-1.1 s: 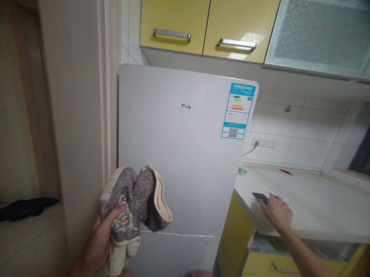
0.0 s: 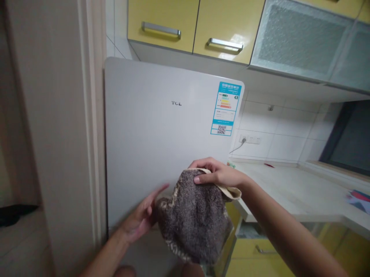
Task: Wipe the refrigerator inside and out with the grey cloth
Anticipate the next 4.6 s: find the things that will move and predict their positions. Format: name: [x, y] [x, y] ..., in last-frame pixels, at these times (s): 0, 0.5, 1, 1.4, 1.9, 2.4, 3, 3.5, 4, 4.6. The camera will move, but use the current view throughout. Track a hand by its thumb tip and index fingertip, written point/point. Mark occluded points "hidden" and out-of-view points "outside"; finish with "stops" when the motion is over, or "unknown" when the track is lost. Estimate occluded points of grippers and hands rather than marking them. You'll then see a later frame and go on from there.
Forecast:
grey patterned cloth: [195, 217] [190, 225] [163, 229] [154, 231] [167, 224] [165, 230] [152, 222] [158, 220] [157, 216] [173, 223]
left hand: [152, 209]/[170, 188] [159, 187]/[160, 170] [172, 181]/[168, 165] [162, 178]/[166, 176] [171, 174]/[174, 174] [174, 186]/[178, 180] [139, 162]/[140, 163] [125, 162]/[123, 161] [119, 165]/[117, 166] [166, 175]/[160, 182]
right hand: [194, 180]/[188, 177] [206, 182]/[202, 180] [167, 196]/[167, 189] [164, 185]/[168, 174] [168, 180]/[171, 184] [164, 180]/[175, 180] [176, 229]/[180, 219] [212, 202]/[215, 197] [210, 194]/[215, 194] [179, 169]/[186, 171]

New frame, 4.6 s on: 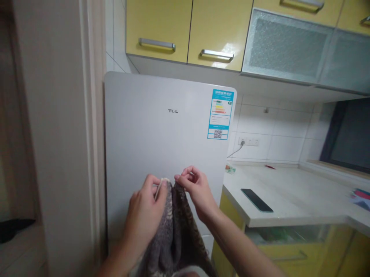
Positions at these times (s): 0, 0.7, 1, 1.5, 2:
grey patterned cloth: [172, 232] [180, 232] [189, 233] [176, 230] [159, 239]
left hand: [164, 182]/[159, 190] [178, 200]/[173, 184] [173, 225]/[171, 206] [162, 209]/[158, 200] [153, 191]/[153, 193]
right hand: [176, 176]/[184, 178] [186, 191]/[183, 181] [199, 192]/[196, 180] [198, 191]/[198, 182] [181, 193]/[181, 189]

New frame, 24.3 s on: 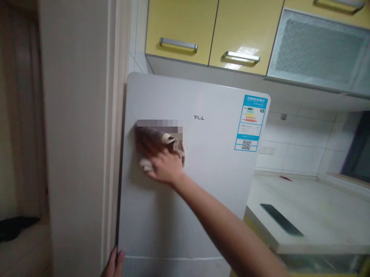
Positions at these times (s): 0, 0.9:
grey patterned cloth: [161, 144] [137, 125]
left hand: [119, 251]/[119, 245] [107, 252]/[117, 244]
right hand: [144, 170]/[143, 151] [118, 147]/[114, 129]

